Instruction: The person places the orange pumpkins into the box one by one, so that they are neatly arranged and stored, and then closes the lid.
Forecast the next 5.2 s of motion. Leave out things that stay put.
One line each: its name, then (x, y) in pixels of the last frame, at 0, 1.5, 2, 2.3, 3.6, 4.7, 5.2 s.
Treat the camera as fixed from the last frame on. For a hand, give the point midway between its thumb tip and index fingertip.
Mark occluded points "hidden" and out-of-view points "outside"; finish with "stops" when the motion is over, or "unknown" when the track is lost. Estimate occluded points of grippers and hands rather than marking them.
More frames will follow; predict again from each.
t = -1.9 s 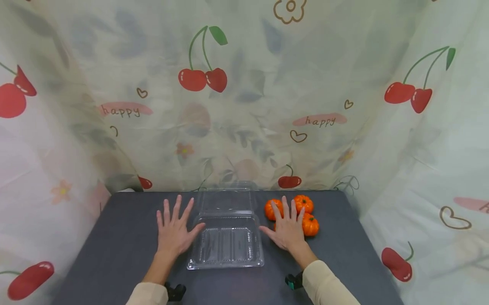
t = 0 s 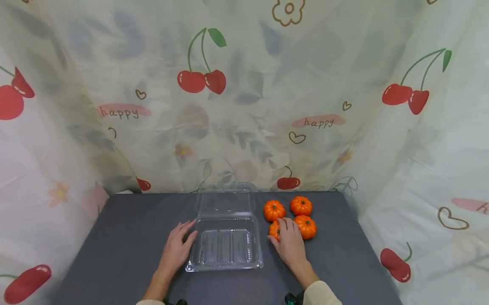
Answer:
small orange pumpkin: (277, 230) (275, 234) (275, 235) (276, 228) (254, 221) (243, 229) (241, 232)
right hand: (272, 225) (274, 224) (273, 224) (275, 219) (255, 218) (245, 227) (243, 228)

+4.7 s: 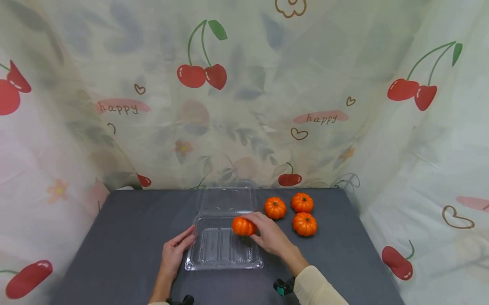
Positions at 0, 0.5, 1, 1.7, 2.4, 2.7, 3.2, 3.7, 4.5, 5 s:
right hand: (245, 224) (244, 225) (241, 226) (241, 224) (239, 225) (242, 222) (248, 213) (254, 207) (263, 204) (266, 206)

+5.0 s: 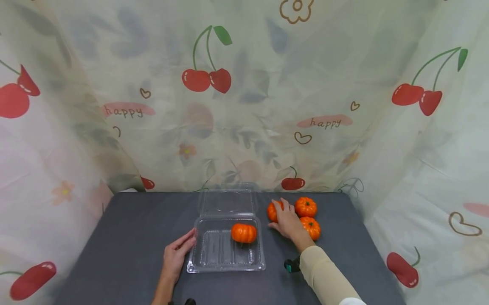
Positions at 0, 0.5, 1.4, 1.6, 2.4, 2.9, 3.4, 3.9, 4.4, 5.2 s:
small orange pumpkin: (276, 212) (275, 212) (274, 214) (274, 214) (268, 214) (261, 216) (254, 216) (246, 223) (237, 236) (233, 252)
right hand: (269, 210) (271, 211) (271, 212) (271, 211) (262, 209) (256, 209) (252, 213) (248, 220) (241, 233) (237, 248)

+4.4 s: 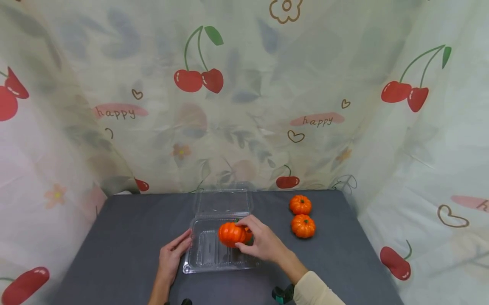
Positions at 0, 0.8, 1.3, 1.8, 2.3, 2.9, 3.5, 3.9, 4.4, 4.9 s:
small orange pumpkin: (232, 235) (228, 251) (234, 254) (237, 255) stops
right hand: (237, 232) (232, 247) (235, 249) (236, 252) (240, 251) (238, 248) (240, 233) (244, 225) (249, 221) (265, 217)

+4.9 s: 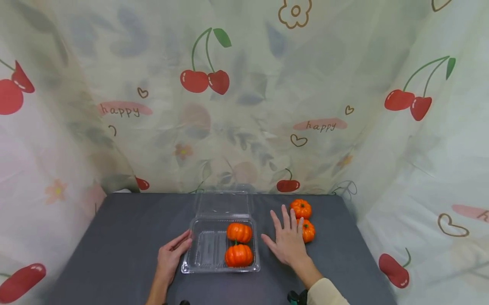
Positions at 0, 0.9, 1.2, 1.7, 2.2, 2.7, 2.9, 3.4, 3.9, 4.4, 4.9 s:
small orange pumpkin: (306, 231) (306, 231) (300, 229) (301, 230) (296, 231) (290, 233) (289, 231) (281, 223) (267, 217) (247, 217) (231, 219)
right hand: (266, 220) (294, 217) (301, 217) (303, 220) (295, 223) (286, 224) (287, 222) (280, 214) (265, 210) (247, 213) (233, 216)

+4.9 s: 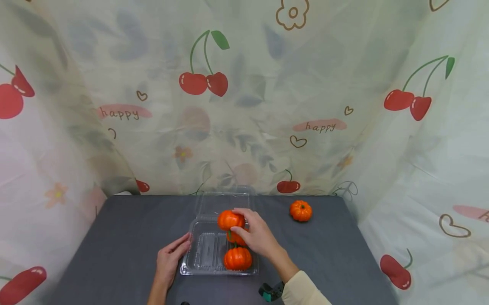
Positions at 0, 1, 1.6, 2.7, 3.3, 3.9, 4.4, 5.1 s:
small orange pumpkin: (231, 221) (211, 227) (206, 237) stops
right hand: (232, 217) (212, 222) (207, 232) (207, 235) (212, 230) (225, 228) (238, 224) (256, 218)

